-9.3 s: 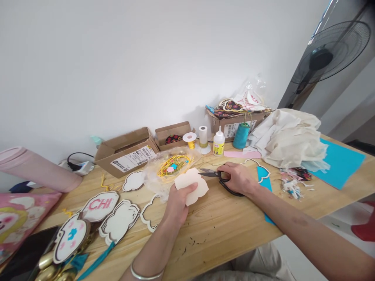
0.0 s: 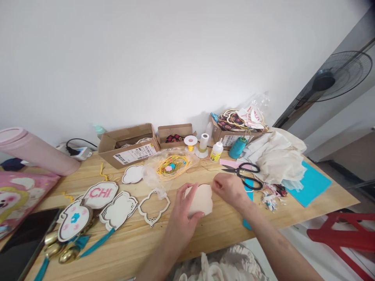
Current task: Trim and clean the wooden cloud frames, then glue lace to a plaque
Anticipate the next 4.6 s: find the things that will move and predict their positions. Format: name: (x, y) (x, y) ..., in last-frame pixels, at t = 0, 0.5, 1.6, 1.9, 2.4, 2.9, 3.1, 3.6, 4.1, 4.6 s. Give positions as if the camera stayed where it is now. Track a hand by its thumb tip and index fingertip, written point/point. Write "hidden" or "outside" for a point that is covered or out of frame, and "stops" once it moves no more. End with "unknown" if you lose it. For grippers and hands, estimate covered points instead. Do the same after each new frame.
plain cloud-shaped wooden plaque: (199, 201) (202, 195) (192, 181) (191, 182) (192, 185) (196, 187) (196, 187) (195, 187) (195, 187) (195, 190)
left hand: (199, 211)/(198, 185) (202, 204)/(194, 179) (196, 183)/(174, 164) (196, 184)/(173, 167) (197, 186)/(184, 171) (199, 191)/(188, 174) (200, 191)/(190, 175) (198, 189)/(188, 175) (199, 190)/(188, 176) (195, 182)/(189, 180)
right hand: (220, 179)/(221, 186) (230, 192)/(224, 191) (203, 179)/(200, 178) (204, 182)/(200, 179) (204, 183)/(201, 180) (205, 177)/(203, 187) (207, 179)/(202, 185) (207, 180)/(201, 183) (206, 179)/(202, 187) (247, 179)/(239, 168)

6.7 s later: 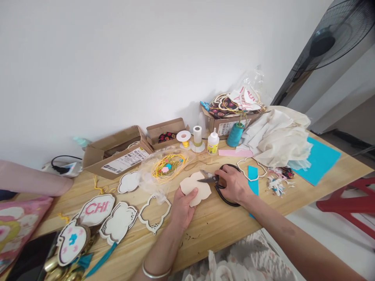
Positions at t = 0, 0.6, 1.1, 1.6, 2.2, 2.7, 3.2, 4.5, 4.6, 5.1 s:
plain cloud-shaped wooden plaque: (196, 187) (197, 188) (196, 187) (197, 189) (196, 191) (193, 190) (196, 191) (194, 187) (197, 190) (206, 200)
black-handled scissors: (220, 182) (219, 182) (220, 182) (224, 181) (225, 179) (222, 180) (223, 180) (221, 183) (220, 184) (226, 176)
left hand: (199, 187)/(194, 175) (201, 187)/(196, 175) (200, 186)/(194, 174) (200, 188)/(195, 176) (200, 190)/(196, 179) (197, 189)/(194, 179) (200, 189)/(197, 179) (194, 183)/(193, 178) (197, 186)/(195, 179) (206, 193)/(204, 180)

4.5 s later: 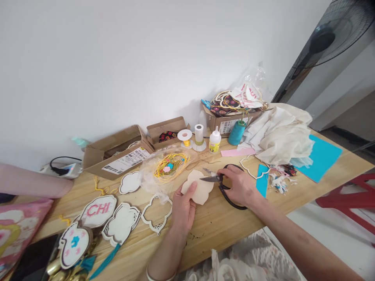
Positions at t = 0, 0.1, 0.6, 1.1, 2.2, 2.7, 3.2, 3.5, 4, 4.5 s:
plain cloud-shaped wooden plaque: (197, 187) (200, 190) (209, 199) (207, 198) (203, 193) (205, 199) (205, 196) (197, 187) (187, 184) (189, 213)
black-handled scissors: (224, 182) (223, 183) (228, 175) (229, 176) (229, 176) (231, 172) (233, 169) stops
left hand: (197, 183)/(195, 177) (200, 185)/(197, 178) (209, 193)/(206, 179) (208, 192)/(204, 179) (202, 189)/(198, 175) (204, 191)/(201, 180) (204, 191)/(201, 176) (188, 181)/(187, 171) (178, 177)/(180, 171) (185, 200)/(183, 193)
right hand: (223, 183)/(217, 176) (222, 184)/(216, 175) (227, 177)/(221, 170) (227, 177)/(221, 171) (227, 177)/(221, 170) (229, 174)/(222, 167) (232, 170)/(227, 160) (232, 170)/(226, 160) (232, 195)/(226, 184) (233, 179)/(231, 164)

